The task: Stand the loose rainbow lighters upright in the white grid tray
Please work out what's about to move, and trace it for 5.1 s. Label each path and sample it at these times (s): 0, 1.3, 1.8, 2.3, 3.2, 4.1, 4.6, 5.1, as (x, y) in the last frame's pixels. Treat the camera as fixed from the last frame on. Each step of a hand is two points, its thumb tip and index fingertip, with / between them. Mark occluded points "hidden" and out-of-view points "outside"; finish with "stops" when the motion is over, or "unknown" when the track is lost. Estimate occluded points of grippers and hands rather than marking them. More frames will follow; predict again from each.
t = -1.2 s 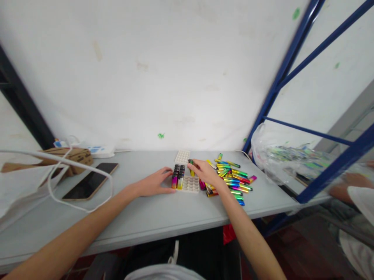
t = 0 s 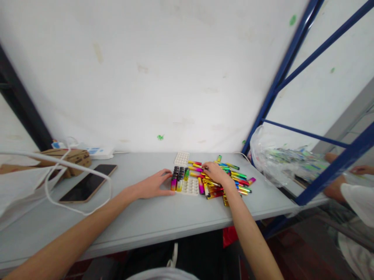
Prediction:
silver and gold lighter: hidden (206, 161) (205, 161) (205, 160) (186, 175) stops
red and gold lighter: (195, 163) (195, 163) (195, 163) (195, 163) (195, 163) (195, 162) (207, 159) (206, 160)
right hand: (204, 170)/(201, 169) (203, 153)/(201, 154) unknown

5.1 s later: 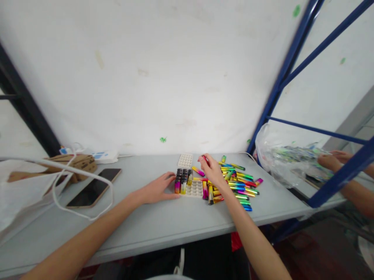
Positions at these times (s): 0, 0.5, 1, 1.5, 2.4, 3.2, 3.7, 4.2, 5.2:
red and gold lighter: (210, 161) (209, 161) (205, 163) (196, 174) (189, 181) stops

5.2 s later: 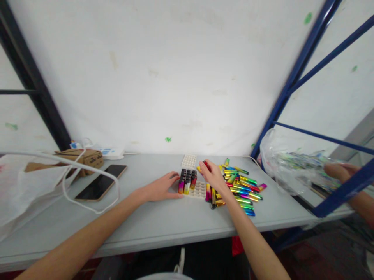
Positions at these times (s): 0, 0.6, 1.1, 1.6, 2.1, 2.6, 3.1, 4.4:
red and gold lighter: (206, 165) (196, 184) (193, 183) (193, 185) (193, 185) (193, 185) (193, 185) hidden
magenta and gold lighter: (202, 172) (202, 172) (202, 172) (202, 172) (204, 172) (211, 165) (208, 164) (193, 183)
right hand: (199, 162)/(203, 172) (193, 182)/(195, 180) (192, 187)/(196, 183) (209, 165)/(207, 165) (207, 174)/(203, 168) (209, 158)/(207, 158) (200, 160)/(203, 170) (197, 181)/(199, 183)

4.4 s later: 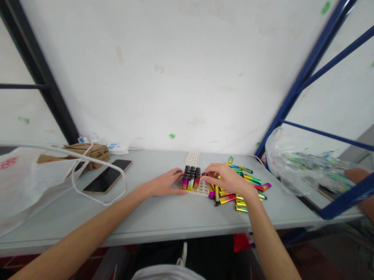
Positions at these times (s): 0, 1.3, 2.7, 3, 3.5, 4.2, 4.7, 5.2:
silver and gold lighter: hidden hidden (227, 153) (221, 156) (212, 159) (212, 164) (202, 165) (200, 174)
right hand: (201, 178)/(203, 180) (221, 179)/(220, 176) (227, 153)/(228, 149) (217, 158)/(216, 154) (207, 156)/(210, 168) (205, 162)/(211, 171) (200, 165)/(202, 172) (199, 170)/(204, 174)

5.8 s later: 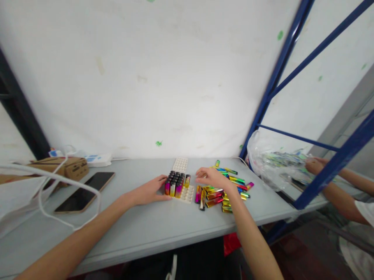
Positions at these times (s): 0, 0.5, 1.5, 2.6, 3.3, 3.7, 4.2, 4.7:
green and gold lighter: (217, 164) (217, 164) (216, 156) (203, 168) (195, 168) (188, 184) stops
right hand: (196, 180)/(197, 177) (218, 174)/(217, 171) (216, 159)/(215, 159) (197, 167)/(202, 177) (191, 168)/(195, 175) (187, 179)/(191, 182) (185, 185)/(192, 189) (210, 175)/(210, 176)

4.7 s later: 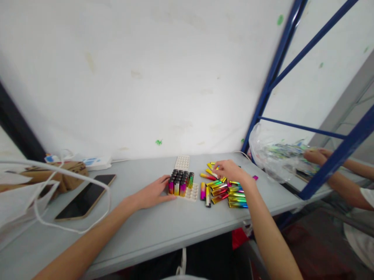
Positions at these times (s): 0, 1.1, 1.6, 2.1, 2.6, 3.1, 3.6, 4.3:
green and gold lighter: hidden (233, 161) (217, 159) (199, 168) (201, 168) (200, 169) (196, 174) (190, 183)
right hand: (213, 171)/(213, 172) (227, 163)/(228, 160) (219, 151)/(216, 150) (198, 155)/(195, 163) (198, 158)/(203, 173) (197, 156)/(199, 172) (190, 173)/(195, 173) (182, 187)/(196, 188)

